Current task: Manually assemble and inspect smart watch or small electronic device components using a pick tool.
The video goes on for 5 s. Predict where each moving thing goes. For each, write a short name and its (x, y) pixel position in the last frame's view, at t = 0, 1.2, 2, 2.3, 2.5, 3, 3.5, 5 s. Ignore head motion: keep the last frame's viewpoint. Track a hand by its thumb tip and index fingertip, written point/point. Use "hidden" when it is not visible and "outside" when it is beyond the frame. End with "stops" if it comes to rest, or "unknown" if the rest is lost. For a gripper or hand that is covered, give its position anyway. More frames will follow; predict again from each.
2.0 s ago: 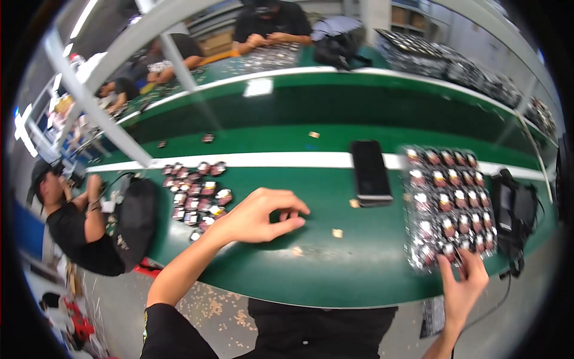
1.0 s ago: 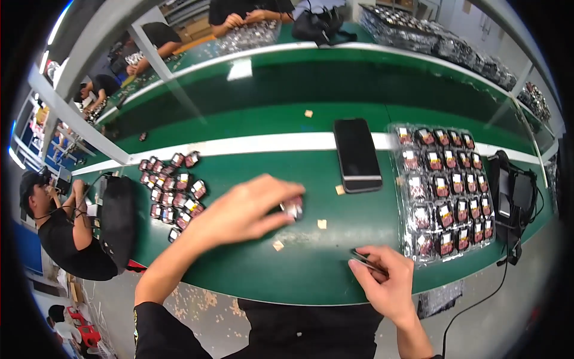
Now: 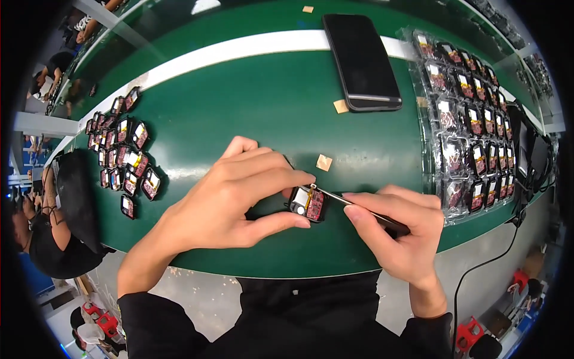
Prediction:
metal tweezers: (361, 209) (343, 202) (341, 208) (343, 209) (343, 210) (342, 212) (366, 225) (366, 214)
open black smartwatch module: (308, 204) (310, 196) (302, 204) (302, 205) (302, 206) (300, 208) (305, 204) (432, 45)
left hand: (299, 227)/(310, 183) (298, 228)/(300, 175) (288, 238)/(299, 184) (288, 237)/(299, 185) (289, 236)/(298, 188) (284, 233)/(295, 190) (292, 223)/(303, 186) (174, 39)/(161, 28)
right hand: (354, 206)/(351, 194) (345, 209)/(348, 192) (347, 210)/(345, 199) (345, 212)/(340, 201) (344, 212)/(338, 202) (343, 214)/(339, 203) (356, 224)/(357, 209) (354, 214)/(355, 202)

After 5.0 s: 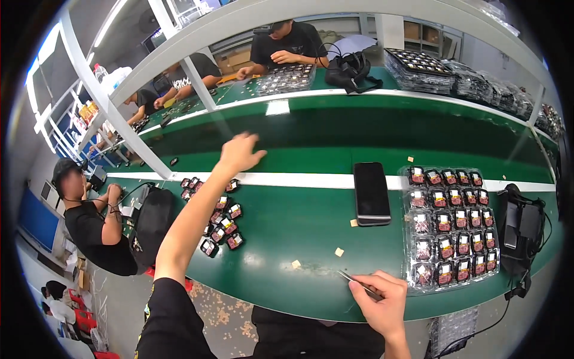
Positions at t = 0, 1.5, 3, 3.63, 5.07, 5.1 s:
metal tweezers: (361, 285) (363, 286) (350, 275) (352, 281) (362, 290) (362, 291)
open black smartwatch module: hidden (331, 268) (330, 268) (326, 272) (324, 259) (324, 253)
left hand: (263, 153)/(255, 139) (320, 280)/(332, 257) (319, 282)/(332, 258) (314, 287)/(329, 262) (317, 273)/(328, 249) (317, 267)/(327, 242)

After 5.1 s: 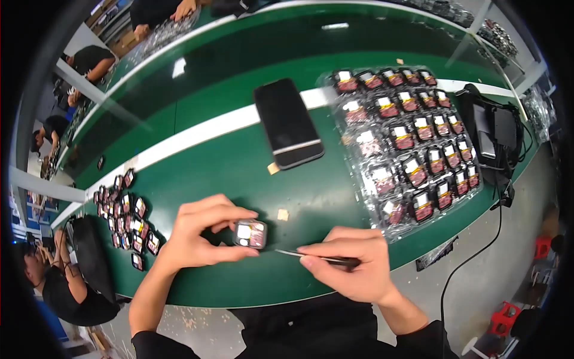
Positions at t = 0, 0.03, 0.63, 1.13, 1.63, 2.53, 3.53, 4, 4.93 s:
metal tweezers: (318, 258) (319, 259) (311, 255) (317, 253) (318, 250) (320, 250) (310, 247) (303, 245) (307, 250)
open black smartwatch module: (250, 234) (247, 227) (361, 108) stops
open black smartwatch module: (100, 162) (100, 162) (100, 162) (100, 162) (134, 140) (237, 212) (268, 248) (267, 245) (265, 249)
left hand: (254, 250)/(253, 216) (250, 243)/(248, 207) (344, 120)/(365, 87) (157, 123)/(153, 113) (147, 141)/(142, 136) (249, 235)/(248, 195) (267, 274)/(269, 231) (270, 271)/(265, 231) (260, 274)/(264, 234)
right hand: (307, 261)/(302, 249) (305, 261)/(300, 249) (299, 259)/(293, 247) (306, 255)/(304, 243) (307, 251)/(305, 239) (311, 250)/(309, 237) (305, 248)/(301, 239) (309, 249)/(300, 235) (308, 250)/(299, 240)

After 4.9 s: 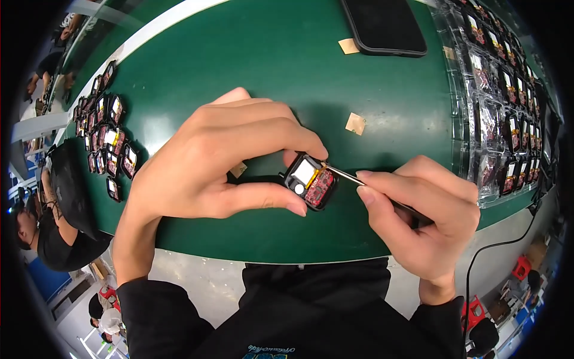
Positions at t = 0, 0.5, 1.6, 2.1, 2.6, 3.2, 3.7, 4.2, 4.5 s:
metal tweezers: (373, 191) (372, 193) (365, 191) (387, 203) (381, 217) (382, 209) (389, 207) (391, 188) (389, 192)
open black smartwatch module: (310, 181) (310, 185) (308, 185) (308, 178) (287, 129) (491, 75) stops
open black smartwatch module: hidden hidden hidden (70, 82) (70, 82) (70, 82) (70, 82) (92, 67) (87, 54)
left hand: (290, 218)/(307, 153) (294, 223)/(308, 156) (290, 218)/(304, 161) (291, 210)/(311, 153) (279, 157)/(284, 96) (459, 76)/(484, 54) (157, 39)/(151, 29) (100, 68)/(96, 60) (103, 54)/(97, 48)
right hand: (370, 191)/(366, 173) (369, 190)/(362, 176) (365, 194)/(366, 180) (378, 198)/(385, 183) (366, 213)/(369, 198) (366, 210)/(369, 195) (372, 205)/(375, 190) (375, 186)/(378, 172) (373, 191)/(376, 178)

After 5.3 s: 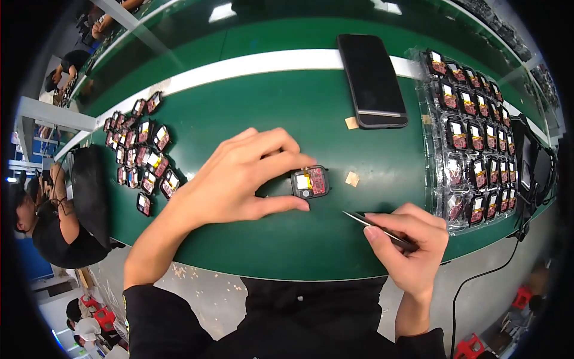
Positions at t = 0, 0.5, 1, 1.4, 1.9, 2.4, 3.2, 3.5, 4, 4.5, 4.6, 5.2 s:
metal tweezers: (380, 231) (382, 235) (361, 218) (364, 220) (354, 214) (358, 222) (345, 221) (368, 239) (367, 252) (366, 249) (376, 248) (375, 246)
open black smartwatch module: (310, 182) (315, 193) (318, 210) (319, 209) (319, 207) (312, 213) (312, 217) (313, 213) (361, 179) (460, 173) stops
left hand: (291, 205)/(308, 162) (299, 218)/(314, 173) (307, 239)/(320, 191) (305, 240)/(318, 188) (309, 238)/(315, 189) (296, 246)/(308, 193) (298, 244)/(311, 202) (297, 235)/(317, 194) (340, 201)/(359, 156) (422, 169)/(455, 147) (366, 138)/(388, 110) (165, 105)/(169, 90)
right hand: (367, 229)/(372, 215) (370, 234)/(375, 218) (353, 218)/(352, 208) (356, 220)/(356, 208) (357, 220)/(355, 203) (356, 222)/(353, 209) (353, 224)/(348, 214) (366, 238)/(368, 226) (359, 253)/(362, 241) (354, 248)/(358, 236) (363, 246)/(366, 236) (361, 244)/(364, 233)

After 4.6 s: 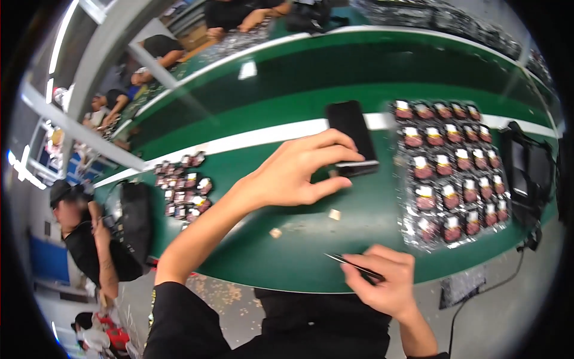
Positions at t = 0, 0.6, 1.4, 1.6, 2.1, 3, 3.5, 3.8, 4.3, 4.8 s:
metal tweezers: (355, 267) (356, 265) (361, 265) (358, 259) (347, 244) (332, 234) (340, 243) (344, 247) (356, 252) (344, 290)
open black smartwatch module: (198, 159) (198, 158) (308, 227) (309, 227) (310, 237) (309, 233) (306, 237) (305, 239) (309, 234) (304, 229)
left hand: (339, 182)/(353, 159) (202, 162)/(204, 150) (302, 245)/(312, 214) (303, 246)/(315, 214) (301, 260)/(315, 223) (304, 260)/(313, 220) (300, 261)/(309, 224) (299, 262)/(303, 231) (299, 256)/(312, 225) (297, 240)/(303, 214)
right hand: (346, 265)/(345, 256) (345, 265)/(346, 254) (352, 266)/(350, 253) (352, 261)/(350, 247) (342, 244)/(340, 235) (342, 244)/(334, 230) (343, 246)/(337, 234) (341, 246)/(335, 234) (350, 252)/(349, 239) (335, 291)/(336, 281)

